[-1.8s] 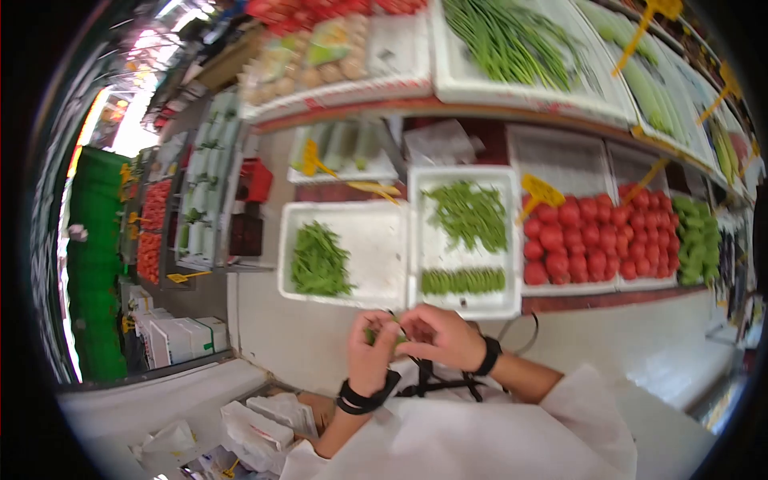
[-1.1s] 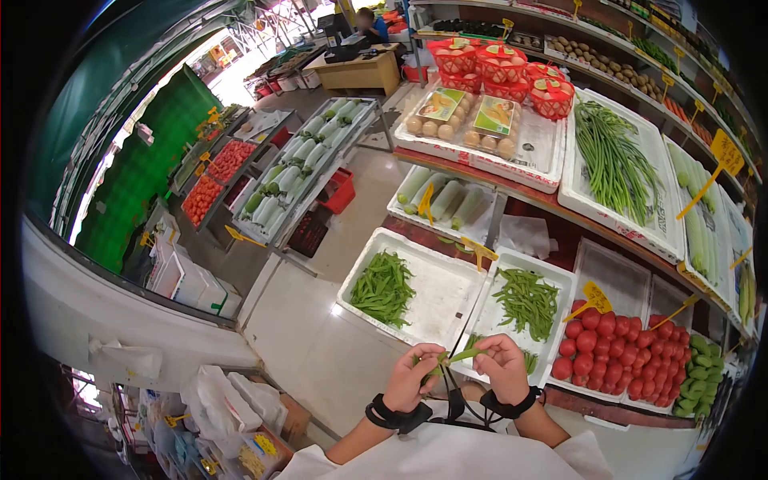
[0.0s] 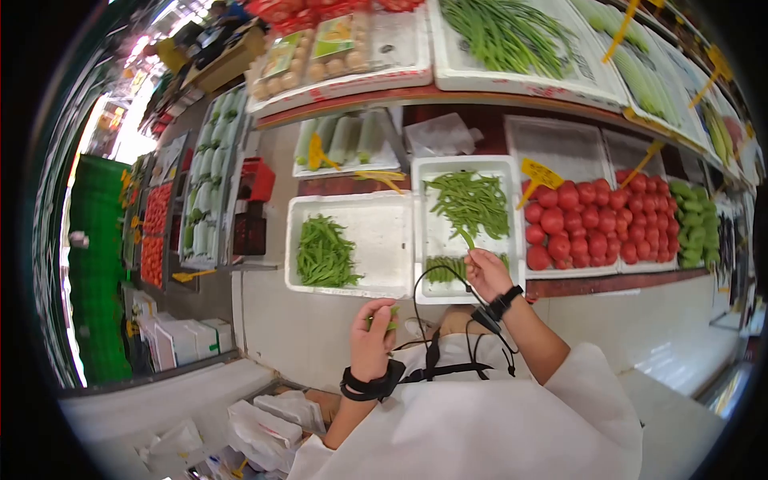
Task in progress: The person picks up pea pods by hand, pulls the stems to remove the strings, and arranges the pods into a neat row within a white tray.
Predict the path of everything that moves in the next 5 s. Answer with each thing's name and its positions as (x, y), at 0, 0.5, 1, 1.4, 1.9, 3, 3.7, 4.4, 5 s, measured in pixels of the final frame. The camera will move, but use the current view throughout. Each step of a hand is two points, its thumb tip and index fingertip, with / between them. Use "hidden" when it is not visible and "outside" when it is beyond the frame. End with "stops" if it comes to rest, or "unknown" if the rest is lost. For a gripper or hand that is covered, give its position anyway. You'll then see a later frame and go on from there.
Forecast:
small bunch of pea pods: (382, 320) (407, 315) (418, 302) (418, 301) (405, 310) (402, 301) (411, 302) stops
left hand: (385, 309)/(391, 303) (403, 302)/(406, 297) (414, 290)/(417, 286) (413, 289)/(417, 285) (397, 289)/(410, 290) (389, 286)/(405, 286) (402, 287)/(410, 285) stops
right hand: (474, 252)/(473, 255) (499, 272)/(498, 270) (504, 273)/(502, 272) (502, 273)/(500, 271) (430, 301)/(425, 286) (455, 230)/(450, 227) (458, 196)/(456, 193) (458, 230)/(453, 226) (462, 221)/(458, 219)

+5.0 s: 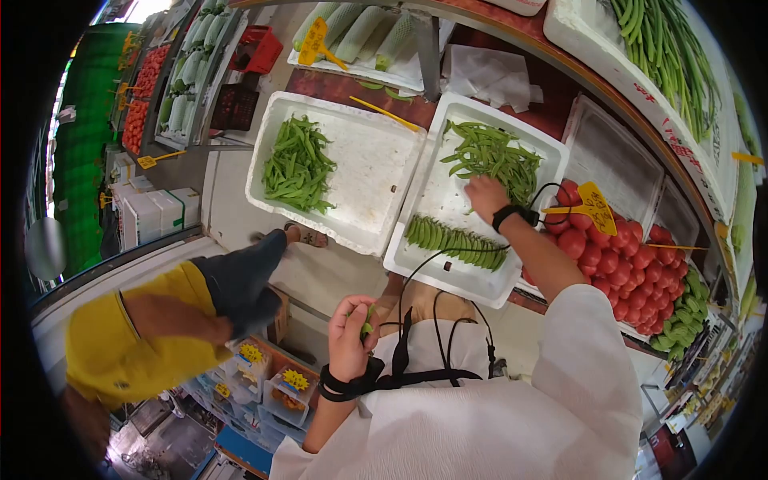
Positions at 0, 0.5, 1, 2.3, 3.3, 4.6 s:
small bunch of pea pods: (366, 326) (369, 325) (369, 323) hidden (383, 321) (376, 306)
right hand: (475, 196)/(472, 190) (473, 196)/(473, 191) (489, 210)/(525, 190) (521, 161)/(537, 155) (511, 97)/(514, 95) (517, 106)/(521, 110)

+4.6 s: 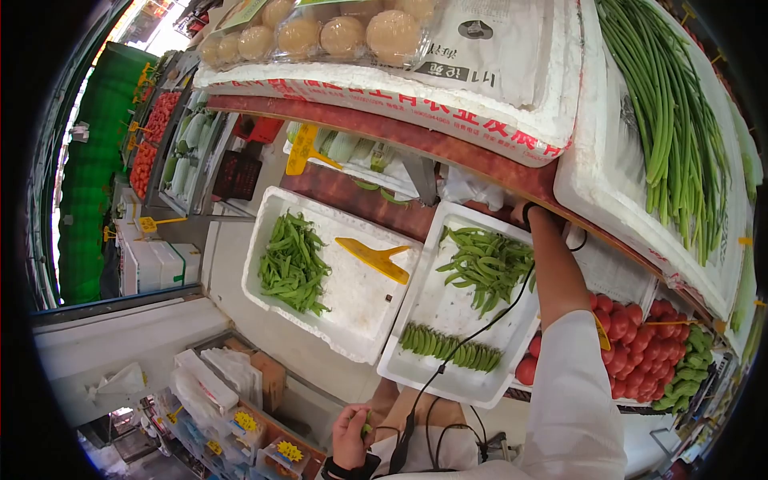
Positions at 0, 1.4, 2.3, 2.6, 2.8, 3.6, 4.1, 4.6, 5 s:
small bunch of pea pods: (366, 428) (340, 431) (356, 437) (359, 441) (359, 442) (351, 444) (359, 429) (272, 461) (249, 459)
handful of pea pods: hidden hidden hidden hidden hidden (480, 302) (449, 417) outside (281, 469)
left hand: (360, 411)/(370, 411) (337, 413)/(348, 414) (355, 419)/(364, 418) (356, 424)/(366, 423) (357, 425)/(366, 425) (345, 426)/(360, 426) (375, 441)/(376, 416) (284, 472)/(285, 466) (257, 470)/(254, 461)
right hand: (516, 208)/(520, 210) (423, 316)/(427, 306) (485, 308)/(506, 308) (486, 305)/(500, 305) (481, 303)/(493, 303) (470, 311)/(475, 315) (434, 428)/(437, 419) outside (273, 468)/(274, 455)

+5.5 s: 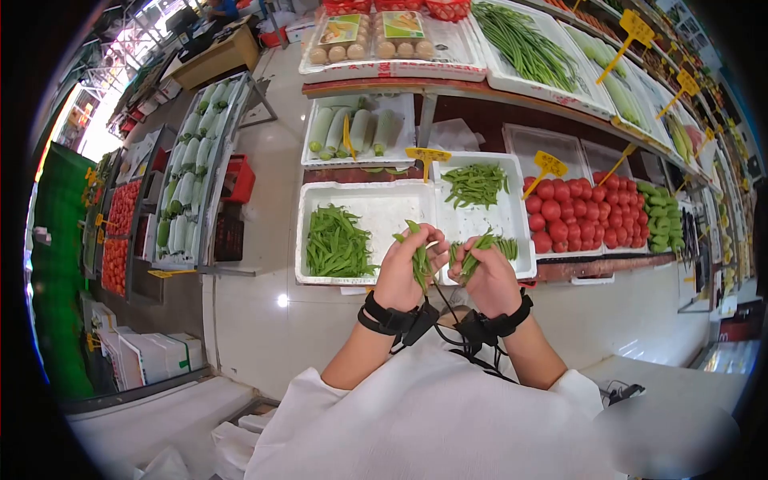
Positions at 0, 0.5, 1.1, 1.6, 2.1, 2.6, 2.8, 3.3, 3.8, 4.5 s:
small bunch of pea pods: (420, 258) (445, 245) (479, 248) hidden hidden hidden hidden hidden hidden hidden
handful of pea pods: (475, 252) (462, 270) (480, 279) (528, 220) (547, 229) (539, 236) (536, 235) (538, 240) (541, 245) (477, 214)
green pea pod: hidden hidden hidden (514, 214) (471, 208) (453, 218) (451, 218) (450, 224) (449, 231) (445, 225)
left hand: (421, 232)/(431, 232) (456, 240)/(463, 244) (478, 245)/(484, 250) (502, 212)/(499, 209) (470, 215)/(467, 211) (464, 231)/(453, 222) (466, 233)/(453, 224) (455, 215)/(454, 216) (451, 219)/(449, 221) (484, 215)/(485, 217)
right hand: (478, 248)/(470, 247) (465, 254)/(455, 245) (479, 260)/(471, 254) (525, 215)/(520, 215) (545, 225)/(541, 226) (537, 234)/(535, 236) (533, 232)/(531, 233) (535, 236)/(533, 238) (539, 242)/(535, 243) (486, 225)/(486, 205)

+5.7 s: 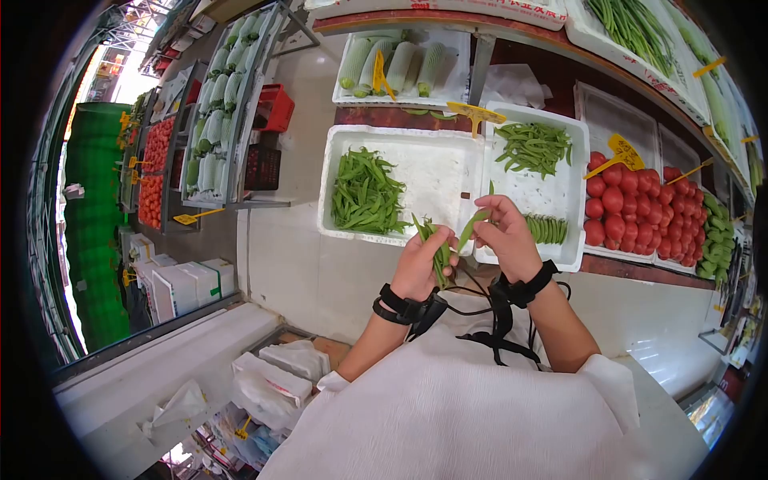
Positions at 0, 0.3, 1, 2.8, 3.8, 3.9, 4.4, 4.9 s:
handful of pea pods: (434, 250) (424, 244) (396, 259) hidden hidden hidden (326, 275) (366, 242)
green pea pod: (470, 227) (456, 225) (501, 190) (494, 191) stops
green pea pod: hidden hidden hidden hidden hidden hidden (388, 256) (440, 216)
left hand: (442, 230)/(451, 233) (434, 226)/(445, 228) (401, 244)/(408, 246) unknown
right hand: (476, 226)/(476, 208) (469, 240)/(471, 226) (502, 194)/(504, 196) unknown

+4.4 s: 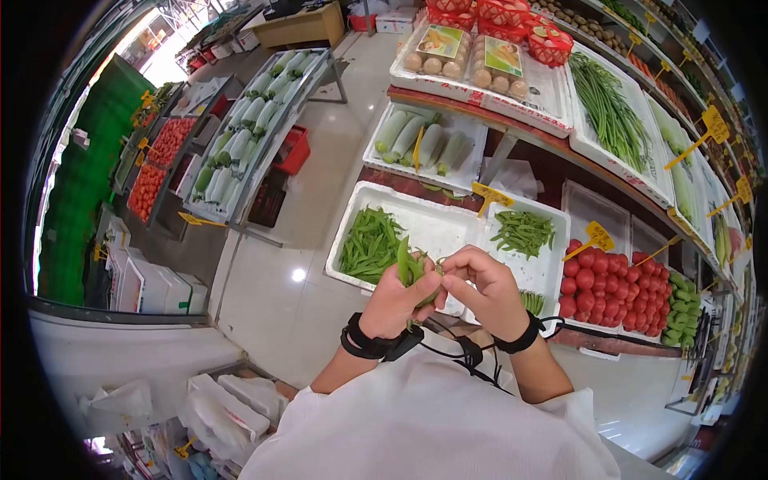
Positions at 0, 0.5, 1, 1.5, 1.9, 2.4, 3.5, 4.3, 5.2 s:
handful of pea pods: (412, 270) (427, 261) (409, 271) (418, 278) (419, 279) (432, 272) (445, 280) (452, 265) (445, 276)
green pea pod: (434, 278) (475, 255) (503, 262) (491, 262) (491, 262) hidden (491, 261) stops
green pea pod: hidden hidden hidden hidden hidden hidden (472, 281) (510, 255) (492, 265)
left hand: (436, 272)/(431, 280) (449, 260)/(445, 268) (422, 266)/(421, 275) (430, 275)/(428, 284) (431, 277)/(429, 285) (441, 266)/(445, 271) (458, 271)/(459, 286) (472, 272)/(467, 275) (458, 277)/(456, 279)
right hand: (447, 283)/(446, 272) (484, 256)/(481, 250) (502, 263)/(503, 265) (491, 266)/(493, 266) (491, 264)/(493, 265) (499, 253)/(497, 254) (488, 297)/(488, 291) (513, 259)/(512, 257) (494, 267)/(496, 267)

